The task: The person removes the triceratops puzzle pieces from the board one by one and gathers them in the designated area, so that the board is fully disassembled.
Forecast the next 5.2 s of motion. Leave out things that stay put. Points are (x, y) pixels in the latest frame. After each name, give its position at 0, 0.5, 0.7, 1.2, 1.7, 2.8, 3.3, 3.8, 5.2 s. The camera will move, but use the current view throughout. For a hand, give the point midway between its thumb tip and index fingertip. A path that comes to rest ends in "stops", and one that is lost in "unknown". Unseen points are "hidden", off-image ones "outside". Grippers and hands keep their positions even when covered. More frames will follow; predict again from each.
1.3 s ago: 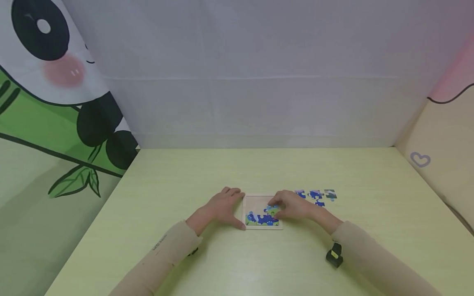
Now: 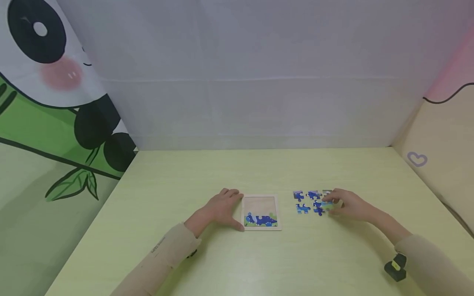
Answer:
blue and green corner puzzle piece with triceratops face: (250, 220) (250, 220) (250, 220) (250, 220) (250, 220) (250, 219) (251, 218) (250, 218) (304, 222)
right hand: (318, 206) (326, 207) (326, 207) (324, 207) (297, 201) (244, 217) (245, 218) (244, 216) (297, 216)

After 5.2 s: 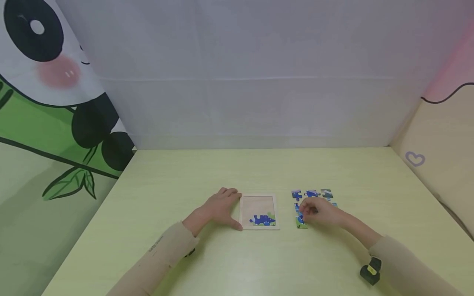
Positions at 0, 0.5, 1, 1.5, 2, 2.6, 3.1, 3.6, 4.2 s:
dark blue edge puzzle piece: (259, 220) (259, 220) (259, 220) (259, 220) (259, 220) (259, 220) (258, 219) (257, 220) (272, 213)
right hand: (295, 216) (297, 216) (297, 217) (285, 212) (257, 215) (254, 219) (254, 219) (253, 218) (268, 210)

